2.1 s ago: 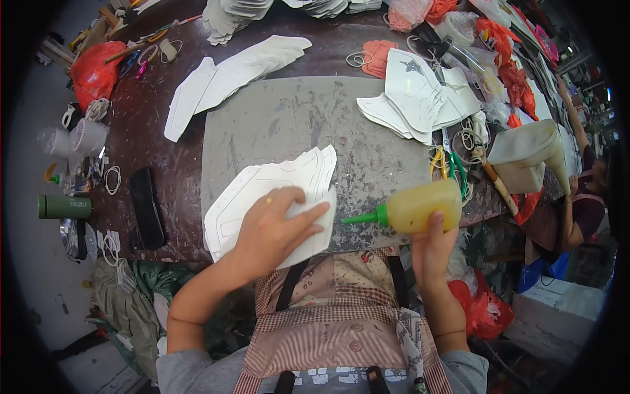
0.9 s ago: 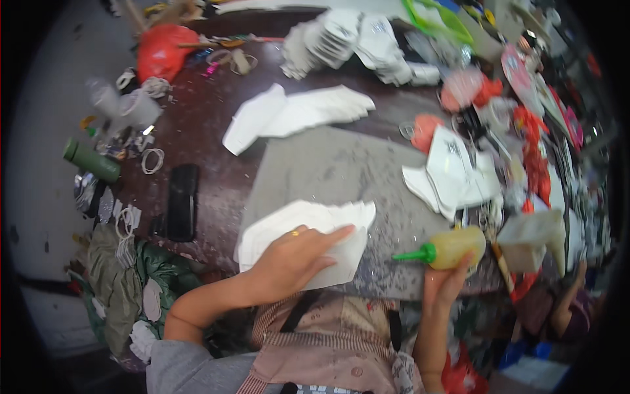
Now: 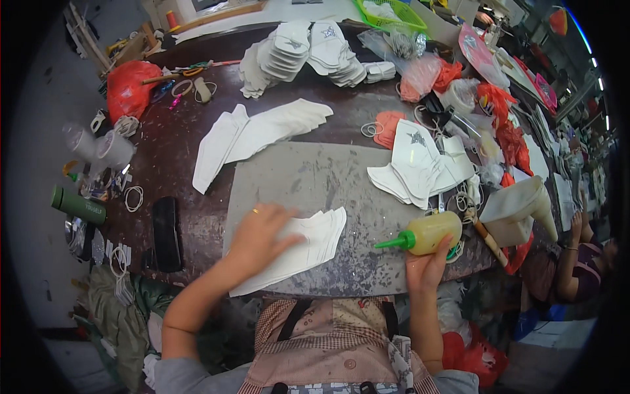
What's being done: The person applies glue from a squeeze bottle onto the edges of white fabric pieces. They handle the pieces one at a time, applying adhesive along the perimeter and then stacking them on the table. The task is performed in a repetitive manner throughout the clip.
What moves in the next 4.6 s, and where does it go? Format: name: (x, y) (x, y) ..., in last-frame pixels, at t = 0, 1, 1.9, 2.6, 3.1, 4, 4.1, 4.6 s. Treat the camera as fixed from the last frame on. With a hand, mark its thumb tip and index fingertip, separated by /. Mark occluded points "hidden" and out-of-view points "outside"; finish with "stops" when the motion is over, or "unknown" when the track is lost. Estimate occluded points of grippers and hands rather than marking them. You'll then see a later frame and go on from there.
yellow glue bottle with green nozzle: (431, 233) (412, 228) (412, 246) (397, 273) (442, 236) (436, 235) (436, 235) (423, 234)
plain white fabric piece: (287, 248) (302, 281) (303, 278) (305, 276) (217, 186) (214, 152) stops
plain white fabric piece: hidden (281, 240) (281, 240) (281, 240) (281, 240) (290, 247) (290, 247) (309, 277)
left hand: (291, 232)/(291, 205) (326, 275)/(342, 259) (322, 271)/(340, 257) (325, 271)/(339, 257) (216, 154)/(199, 115) (314, 244)/(310, 216) (313, 243)/(310, 218) (328, 264)/(342, 253)
right hand: (453, 238)/(438, 220) (422, 225)/(419, 216) (423, 247)/(422, 234) (409, 275)/(412, 255) (460, 242)/(446, 223) (456, 240)/(439, 221) (456, 240)/(439, 221) (440, 232)/(435, 220)

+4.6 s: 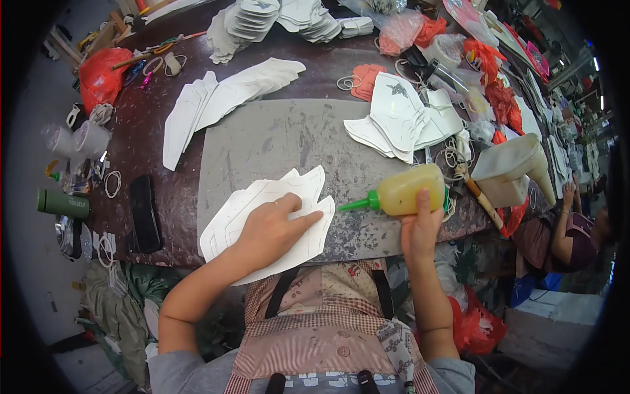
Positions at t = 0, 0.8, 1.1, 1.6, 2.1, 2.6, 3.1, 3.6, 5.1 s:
yellow glue bottle with green nozzle: (408, 191) (397, 185) (396, 205) (386, 223) (426, 197) (436, 198) (433, 198) (388, 184) (374, 219)
plain white fabric piece: (283, 244) (281, 241) (281, 243) (280, 241) (165, 143) (170, 131) stops
plain white fabric piece: (251, 202) (251, 202) (251, 202) (251, 202) (251, 202) (251, 202) (275, 230) (274, 251) (276, 240)
left hand: (306, 229)/(319, 216) (307, 235)/(321, 216) (306, 234)/(320, 217) (306, 235)/(320, 215) (158, 113)/(148, 104) (240, 159)/(237, 140) (300, 221)/(298, 202) (299, 239)/(309, 221) (299, 231)/(305, 209)
right hand: (427, 188)/(420, 175) (408, 181)/(406, 171) (406, 205)/(406, 191) (396, 226)/(396, 207) (445, 201)/(441, 181) (455, 202)/(443, 183) (453, 203)/(441, 181) (401, 180)/(400, 169) (388, 217)/(391, 199)

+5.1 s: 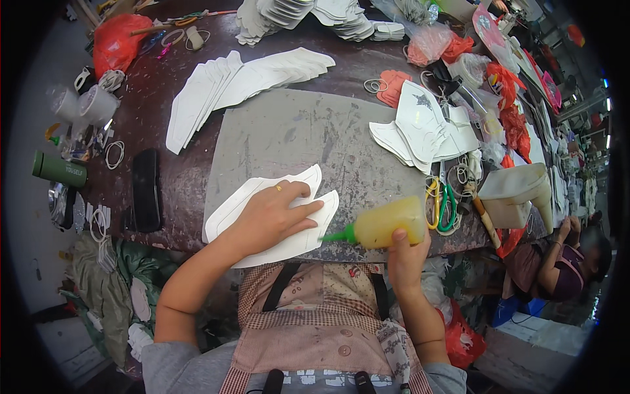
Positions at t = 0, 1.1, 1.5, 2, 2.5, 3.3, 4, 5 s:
yellow glue bottle with green nozzle: (388, 224) (443, 204) (441, 201) (399, 193) (400, 203) (388, 224) (441, 202) (435, 210)
plain white fabric piece: (287, 234) (179, 114) (179, 114) (179, 114) (179, 114) (179, 114) (179, 114) hidden
plain white fabric piece: (248, 195) (248, 195) (265, 231) (288, 251) (281, 248) (281, 239) (240, 183) (173, 118)
left hand: (311, 227)/(321, 206) (251, 140)/(249, 115) (292, 205)/(295, 184) (303, 238)/(319, 223) (304, 237)/(320, 222) (308, 225)/(317, 209) (233, 157)/(229, 124) (414, 100)/(404, 87)
right hand: (404, 224)/(405, 207) (458, 210)/(454, 193) (457, 206)/(451, 189) (413, 190)/(411, 178) (414, 201)/(411, 188) (402, 227)/(404, 209) (457, 209)/(443, 188) (454, 219)/(441, 196)

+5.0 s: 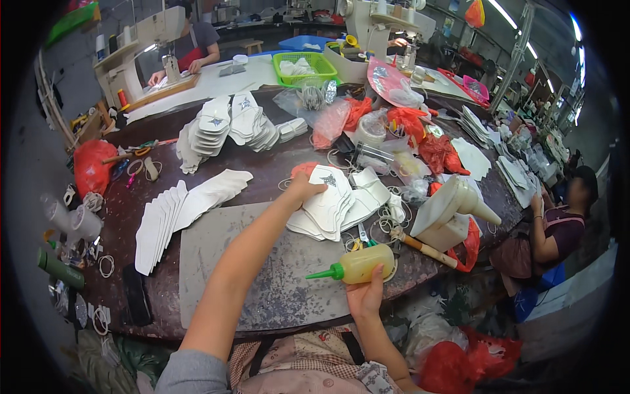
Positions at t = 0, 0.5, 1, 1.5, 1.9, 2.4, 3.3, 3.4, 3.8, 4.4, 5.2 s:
yellow glue bottle with green nozzle: (365, 265) (372, 265) (370, 259) (369, 261) (371, 262) (366, 261) (338, 260) (331, 255) (319, 253) (319, 282) (373, 259)
stack of white star-printed pieces: (329, 199) (232, 255) (233, 292) (212, 269) stops
white piece with silver star: hidden hidden hidden (219, 261) (218, 264) (217, 269) (244, 319) (244, 318) (242, 319) (243, 318) (259, 238)
left hand: (325, 182)/(318, 174) (218, 274)/(214, 260) (253, 292)/(245, 258) (233, 257)/(225, 239) (223, 253)/(215, 242) (232, 263)/(227, 242) (258, 312)/(268, 296) (259, 312)/(268, 297) (260, 312)/(268, 296) (260, 311)/(267, 296) (269, 216)/(268, 181)
right hand: (384, 266)/(369, 252) (390, 263)/(371, 251) (388, 260)/(371, 249) (387, 261)/(372, 248) (389, 261)/(372, 249) (385, 260)/(370, 248) (347, 257)/(347, 246) (337, 252)/(338, 243) (324, 248)/(329, 238) (324, 279)/(331, 265) (387, 259)/(371, 248)

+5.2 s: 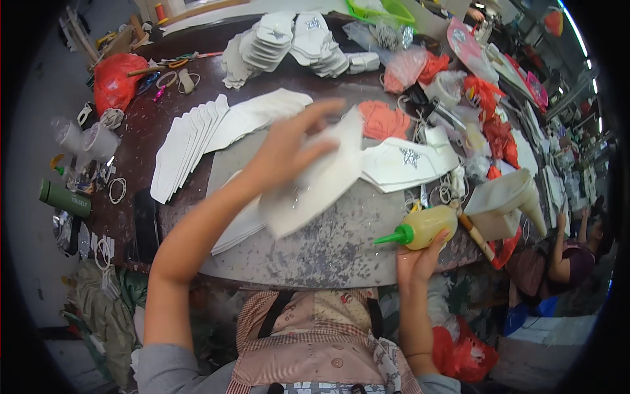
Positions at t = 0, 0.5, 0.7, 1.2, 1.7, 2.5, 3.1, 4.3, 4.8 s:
yellow glue bottle with green nozzle: (427, 228) (428, 227) (425, 223) (405, 225) (385, 220) (382, 243) (370, 261) (409, 229) (404, 236)
white piece with silver star: (315, 177) (334, 127) (334, 127) (334, 127) (334, 127) (334, 127) (334, 127) hidden hidden
white piece with silver star: (249, 204) (249, 204) (251, 200) (280, 273) (276, 269) (278, 264) (279, 264) (324, 128) (324, 128)
white piece with silver star: hidden hidden hidden (245, 204) (245, 204) (245, 204) (245, 204) (249, 199) (276, 272)
left hand: (332, 152)/(339, 110) (282, 172)/(278, 151) (264, 197)/(257, 176) (295, 261)/(309, 244) (292, 259)/(309, 248) (300, 253)/(313, 236) (298, 251)/(312, 230) (271, 208)/(258, 176) (294, 260)/(312, 243)
right hand: (444, 232)/(427, 214) (449, 230)/(430, 212) (446, 227)/(426, 209) (421, 227)/(415, 210) (396, 218)/(397, 207) (396, 245)/(397, 228) (384, 260)/(387, 239) (430, 233)/(416, 214) (422, 237)/(416, 219)

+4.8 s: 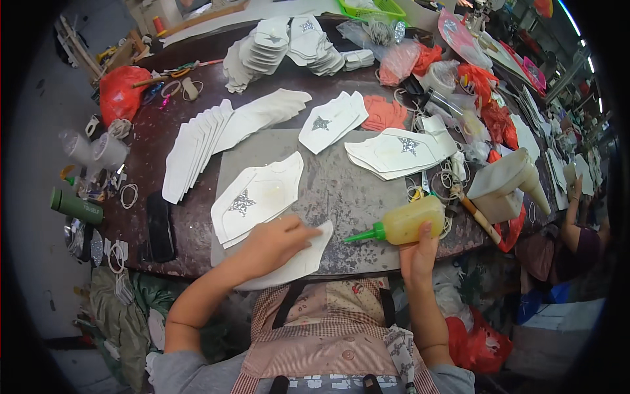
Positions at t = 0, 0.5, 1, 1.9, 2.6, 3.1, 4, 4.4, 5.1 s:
yellow glue bottle with green nozzle: (411, 222) (385, 201) (385, 229) (427, 213) (421, 211) (423, 210) (385, 197) (384, 224) (379, 234)
white piece with silver star: (287, 259) (286, 258) (286, 258) (310, 161) (321, 127) stops
white piece with silver star: (259, 194) (259, 194) (259, 194) (259, 194) (259, 194) (259, 198) (285, 251) stops
left hand: (305, 248)/(321, 230) (304, 244)/(320, 236) (300, 246)/(318, 235) (333, 118)/(332, 79) (274, 204)/(269, 181) (278, 196)/(272, 182) (305, 251)/(318, 235) stops
right hand: (428, 221)/(421, 205) (394, 198)/(396, 189) (392, 229)/(398, 216) (446, 217)/(433, 200) (438, 214)/(425, 198) (441, 214)/(428, 198) (396, 194)/(395, 186) (390, 224)/(395, 210) (385, 236)/(390, 221)

